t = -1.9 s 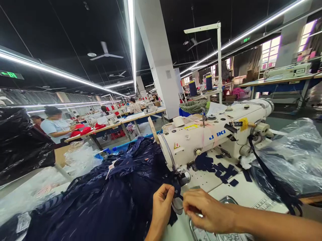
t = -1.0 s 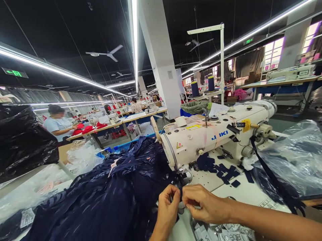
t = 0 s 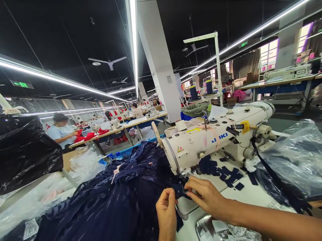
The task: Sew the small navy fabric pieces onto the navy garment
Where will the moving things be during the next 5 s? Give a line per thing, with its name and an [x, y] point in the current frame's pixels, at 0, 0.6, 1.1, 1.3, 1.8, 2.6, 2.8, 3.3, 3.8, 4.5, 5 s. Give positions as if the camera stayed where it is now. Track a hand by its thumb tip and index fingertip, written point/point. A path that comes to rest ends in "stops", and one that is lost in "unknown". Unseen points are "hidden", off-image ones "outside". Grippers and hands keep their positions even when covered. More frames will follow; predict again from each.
navy garment: [156, 189] [156, 189] [156, 189] [156, 189] [156, 189] [156, 192] [156, 192] [157, 188] [159, 188] [161, 188] [163, 188]
small navy fabric piece: [181, 191] [183, 193] [183, 195] [184, 195] [180, 193] [182, 195] [186, 201] [181, 193] [186, 191] [193, 192] [190, 193]
left hand: [174, 189]/[176, 198] [179, 192]/[181, 194] [173, 188]/[174, 197] [173, 188]/[174, 197] [175, 190]/[177, 198] [179, 194]/[181, 200] [176, 189]/[177, 199] [179, 191]/[180, 198] [185, 193]/[183, 198] [191, 195]/[191, 198] [183, 204]/[190, 198]
right hand: [189, 192]/[186, 194] [189, 193]/[189, 200] [195, 216]/[195, 227] [195, 226]/[195, 238] [185, 193]/[185, 197] [187, 197]/[189, 206] [191, 236]/outside [186, 191]/[185, 196] [209, 194]/[208, 198] [202, 205]/[206, 212] [200, 194]/[199, 200]

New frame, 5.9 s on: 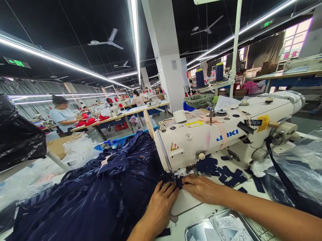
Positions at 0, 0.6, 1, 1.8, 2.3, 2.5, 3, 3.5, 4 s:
navy garment: [151, 181] [153, 179] [153, 180] [152, 178] [154, 175] [155, 174] hidden hidden hidden
navy garment: hidden hidden hidden hidden hidden hidden [99, 228] [115, 226] [117, 220]
left hand: [170, 204]/[180, 191] [166, 206]/[180, 189] [167, 200]/[179, 188] [167, 193]/[176, 180] [170, 193]/[174, 180] [173, 198]/[176, 185] [101, 205]/[114, 186] [132, 205]/[150, 187] [143, 205]/[148, 205]
right hand: [190, 189]/[184, 191] [189, 189]/[183, 190] [188, 189]/[181, 187] [188, 187]/[181, 180] [188, 186]/[183, 180] [188, 187]/[183, 182] [188, 187]/[182, 184] stops

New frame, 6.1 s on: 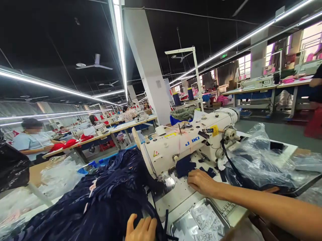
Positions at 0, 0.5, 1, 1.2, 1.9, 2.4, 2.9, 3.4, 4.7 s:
navy garment: hidden [127, 224] [125, 206] [123, 211] [133, 204] [129, 212] [125, 222] [128, 221] [130, 219]
small navy fabric piece: hidden hidden hidden hidden hidden [184, 171] [177, 192] [168, 192] [167, 191]
right hand: [190, 183]/[190, 190] [159, 198]/[155, 189] [142, 183]/[142, 179] [162, 199]/[155, 194] [183, 189]/[185, 195] [187, 175]/[188, 178] [180, 192]/[179, 194] [175, 189]/[172, 193] [175, 193]/[171, 196]

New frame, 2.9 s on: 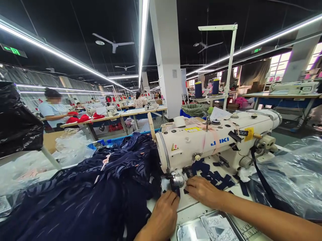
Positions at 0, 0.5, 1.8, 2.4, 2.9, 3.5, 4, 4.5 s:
navy garment: [128, 208] [131, 207] [133, 206] [133, 203] [133, 204] [134, 201] [130, 200] [133, 201]
small navy fabric piece: [186, 190] [175, 187] [175, 186] [174, 184] stops
left hand: [170, 214]/[181, 201] [172, 214]/[181, 201] [172, 206]/[181, 202] [174, 201]/[181, 196] [174, 200]/[180, 195] [173, 196]/[179, 189] [164, 196]/[175, 192] [165, 201]/[176, 193]
right hand: [189, 191]/[187, 193] [183, 186]/[179, 189] [183, 191]/[178, 193] [183, 186]/[176, 186] [183, 185]/[176, 185] [183, 183]/[175, 183] [182, 191]/[177, 190] [182, 190]/[175, 192]

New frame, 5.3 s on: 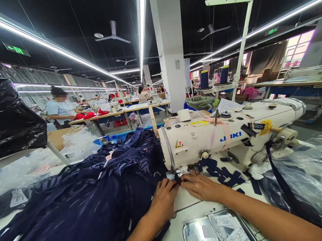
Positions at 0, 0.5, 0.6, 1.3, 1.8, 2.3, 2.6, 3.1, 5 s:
navy garment: [138, 199] [136, 196] [137, 195] [137, 193] [135, 190] [137, 190] [137, 189] [139, 189] hidden
left hand: [168, 202]/[180, 188] [171, 199]/[180, 188] [170, 197]/[180, 187] [166, 191]/[179, 182] [167, 184]/[169, 184] [167, 181]/[171, 175] [167, 181]/[171, 175] [168, 180]/[172, 172] [137, 199]/[144, 201]
right hand: [188, 187]/[182, 188] [186, 188]/[182, 189] [186, 188]/[182, 189] [187, 189]/[179, 183] [183, 172]/[178, 172] [184, 177]/[180, 177] [183, 178]/[181, 179] [182, 176]/[179, 176] [158, 188]/[152, 188]

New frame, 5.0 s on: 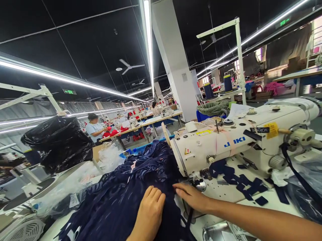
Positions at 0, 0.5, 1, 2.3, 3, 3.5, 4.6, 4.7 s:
navy garment: [146, 208] [158, 194] [157, 197] [158, 212] [160, 210] [158, 207] [160, 204] [160, 203]
small navy fabric piece: hidden hidden [213, 169] [197, 190] [197, 190] [195, 186] stops
left hand: [160, 198]/[166, 201] [190, 206]/[195, 204] [195, 210]/[197, 218] [197, 217]/[206, 210] [195, 213]/[205, 208] [197, 204]/[205, 200] [196, 200]/[205, 193] [193, 200]/[204, 196]
right hand: [176, 190]/[172, 191] [183, 200]/[179, 192] [217, 172]/[219, 176] [201, 189]/[201, 194] [205, 195]/[204, 198] [205, 188]/[199, 190] [206, 185]/[198, 185] [205, 187]/[200, 187]

